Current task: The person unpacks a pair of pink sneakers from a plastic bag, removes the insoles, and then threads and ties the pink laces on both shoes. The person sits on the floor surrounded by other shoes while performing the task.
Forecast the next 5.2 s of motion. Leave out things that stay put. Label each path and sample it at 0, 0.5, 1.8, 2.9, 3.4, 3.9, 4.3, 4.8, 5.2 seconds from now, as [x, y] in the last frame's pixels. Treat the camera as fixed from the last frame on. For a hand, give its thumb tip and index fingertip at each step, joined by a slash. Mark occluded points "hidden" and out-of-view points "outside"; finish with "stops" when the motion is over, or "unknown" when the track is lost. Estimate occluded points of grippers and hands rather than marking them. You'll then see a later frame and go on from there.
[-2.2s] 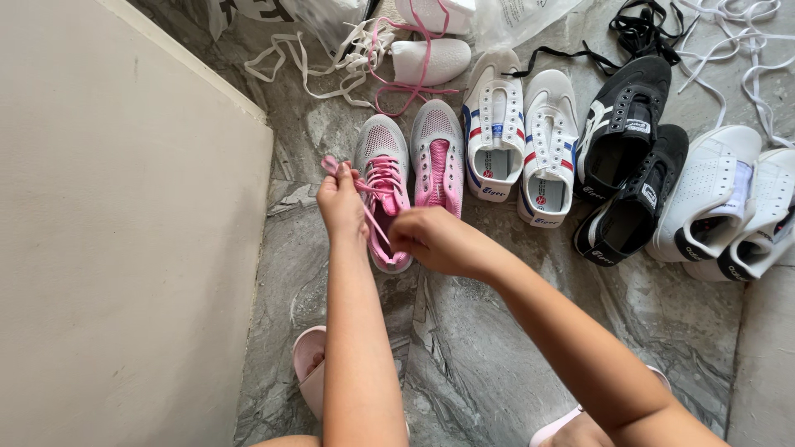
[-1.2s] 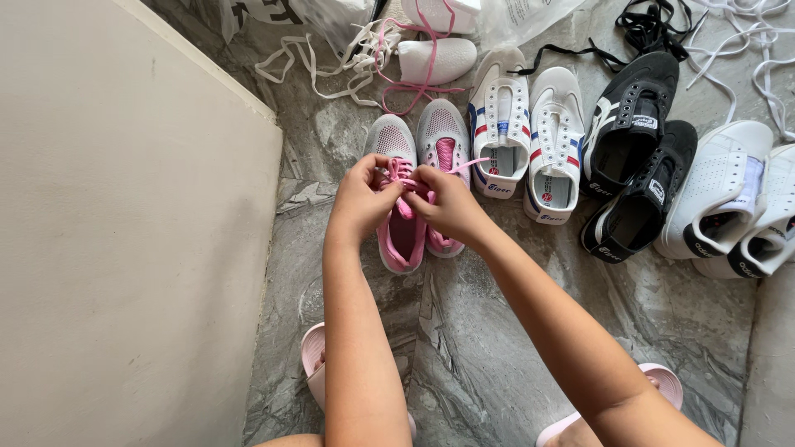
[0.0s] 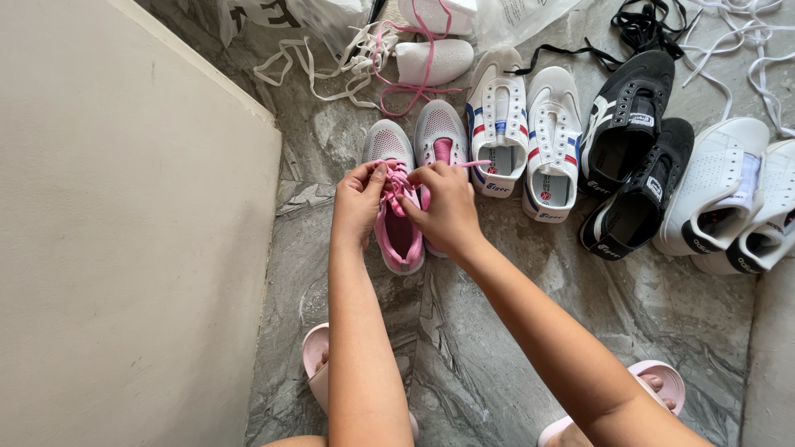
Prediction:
pink shoelace: [395, 180] [394, 180] [389, 195] [475, 170] [454, 180] [387, 160] [402, 155] [386, 152] [389, 162]
left hand: [383, 165]/[395, 166] [379, 168]/[391, 166] [357, 166]/[365, 173] [429, 150]/[421, 115] [401, 222]/[364, 193] [391, 209]/[364, 186] [391, 206]/[363, 188] [394, 185]/[400, 179] [394, 180]/[391, 179]
right hand: [403, 200]/[411, 184] [409, 199]/[419, 195] [421, 217]/[427, 230] [520, 103]/[522, 83] [378, 193]/[378, 193] [410, 97]/[406, 131] [482, 27]/[436, 79] [413, 152]/[406, 134] [406, 196]/[408, 189]

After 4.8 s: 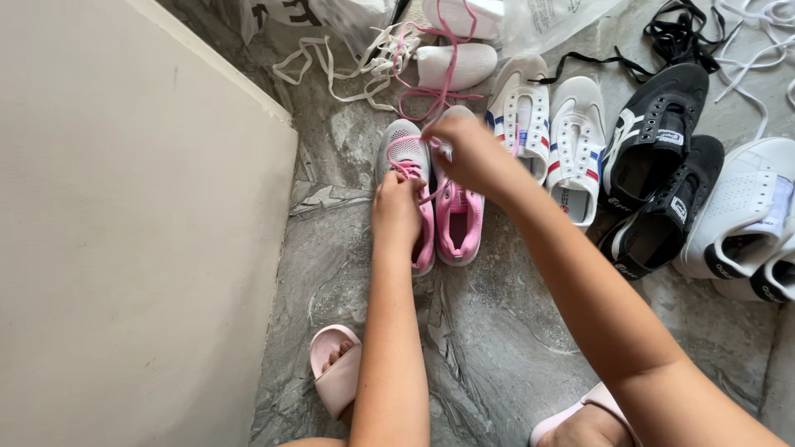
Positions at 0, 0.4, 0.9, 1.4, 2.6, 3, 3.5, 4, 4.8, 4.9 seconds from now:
pink and grey sneaker: [410, 194] [412, 196] [416, 194] [413, 192] [408, 177] [408, 179] [408, 183] [404, 177] [418, 187] [418, 187]
pink shoelace: [410, 155] [411, 164] [412, 154] [410, 149] [417, 146] [416, 150] [411, 145] [411, 143] [416, 123] [410, 113]
left hand: [415, 188]/[421, 182] [415, 182]/[412, 181] [430, 190]/[422, 184] [416, 161]/[416, 152] [427, 180]/[417, 174] [424, 181]/[417, 174] [422, 179]/[417, 168] [419, 166]/[412, 171] [409, 125]/[416, 114] [421, 140]/[414, 119]
right hand: [437, 157]/[431, 138] [426, 200]/[429, 193] [424, 157]/[425, 167] [428, 164]/[423, 157] [424, 149]/[428, 153] [419, 165]/[417, 173] [418, 147]/[419, 145] [426, 137]/[414, 142] [432, 165]/[426, 159] [436, 134]/[427, 138]

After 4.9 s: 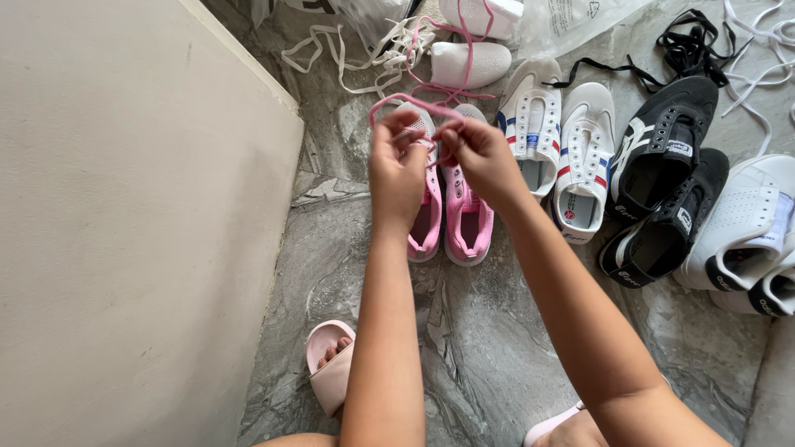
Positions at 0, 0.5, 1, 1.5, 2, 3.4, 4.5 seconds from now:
pink and grey sneaker: [422, 186] [415, 183] [413, 184] [410, 193] [403, 203] [408, 197] [410, 199]
pink shoelace: [417, 114] [441, 137] [423, 140] [411, 171] [394, 182] [342, 153] [406, 176]
left hand: [430, 142]/[424, 120] [423, 172]/[419, 165] [403, 180]/[398, 169] [391, 175]/[392, 180] [368, 175]/[359, 170] [319, 137]/[306, 148] [427, 201]/[391, 169]
right hand: [444, 137]/[434, 140] [446, 147]/[437, 143] [470, 138]/[483, 107] [407, 189]/[414, 166] [404, 216]/[432, 170] [412, 198]/[440, 171] [420, 172]/[424, 170]

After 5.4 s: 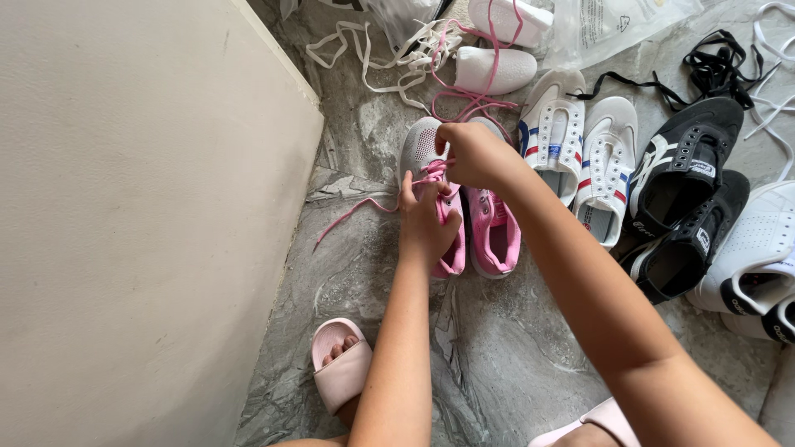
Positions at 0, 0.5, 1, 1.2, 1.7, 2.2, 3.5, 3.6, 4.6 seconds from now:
pink shoelace: [431, 174] [440, 165] [461, 137] [487, 135] [454, 169] [442, 174] [405, 174] [408, 174] [406, 191]
left hand: [454, 212]/[446, 188] [445, 214]/[439, 191] [447, 215]/[443, 194] [447, 218]/[440, 197] [449, 215]/[440, 192] [421, 188]/[420, 180] [340, 146]/[363, 168] [357, 141]/[366, 168] [301, 137]/[347, 176]
right hand: [450, 165]/[447, 148] [461, 133]/[468, 123] [467, 96]/[484, 92] [543, 89]/[541, 68] [487, 159]/[482, 154] [440, 200]/[444, 180] [436, 216]/[469, 178] [437, 216]/[469, 179] [442, 210]/[469, 185]

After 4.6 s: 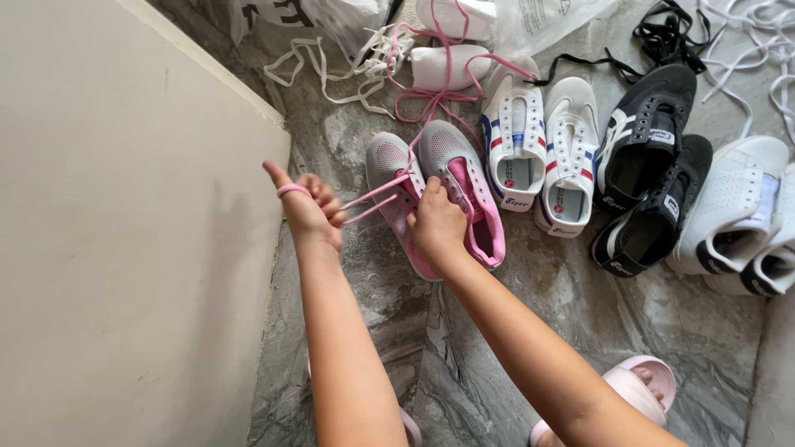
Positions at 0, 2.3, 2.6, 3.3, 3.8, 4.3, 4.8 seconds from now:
pink and grey sneaker: [402, 205] [418, 214] [422, 214] [435, 225] [454, 235] [428, 224] [418, 232]
pink shoelace: [366, 199] hidden hidden [428, 184] [409, 169] [398, 136] [465, 97]
left hand: [252, 160]/[305, 192] [433, 228]/[376, 186] [460, 165]/[437, 154] [402, 121]/[417, 157] [435, 157]/[395, 134] [440, 193]/[394, 158] [435, 208]/[385, 180]

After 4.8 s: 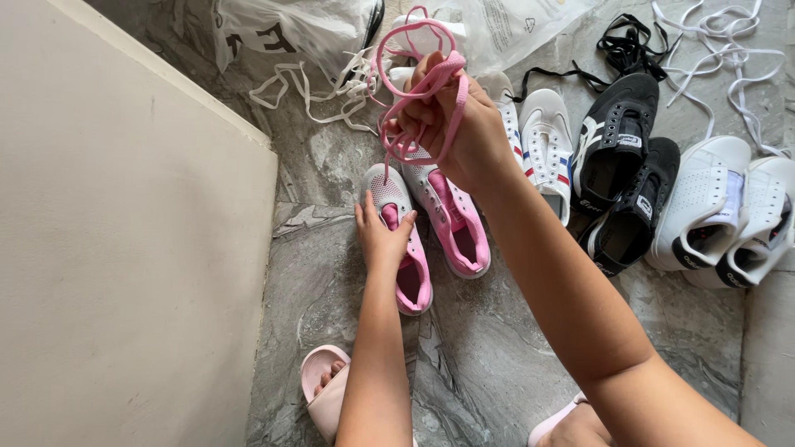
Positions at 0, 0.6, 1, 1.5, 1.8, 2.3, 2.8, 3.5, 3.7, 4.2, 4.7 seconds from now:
pink shoelace: [425, 106] [423, 122] [423, 122] [413, 118] [405, 123] [420, 129] [557, 116] [715, 165] outside outside [740, 252]
pink shoelace: [410, 37] [410, 37] [410, 37] [410, 37] [407, 45] [402, 62] [706, 77] outside outside outside outside
left hand: [415, 214]/[365, 191] [413, 210]/[364, 189] [264, 219]/[302, 178] [431, 231]/[374, 191] [419, 232]/[374, 191] [420, 225]/[376, 178] [542, 158]/[533, 159] [520, 177]/[519, 195] [598, 182]/[597, 192] [722, 257]/[721, 250] [660, 263]/[688, 243]
right hand: [433, 70]/[421, 90] [501, 123]/[482, 113] [573, 134]/[518, 119] [452, 138]/[436, 107] [427, 124]/[415, 102] [446, 130]/[443, 123] [577, 106]/[558, 114] outside/[788, 157] outside outside [727, 280]/[721, 269]

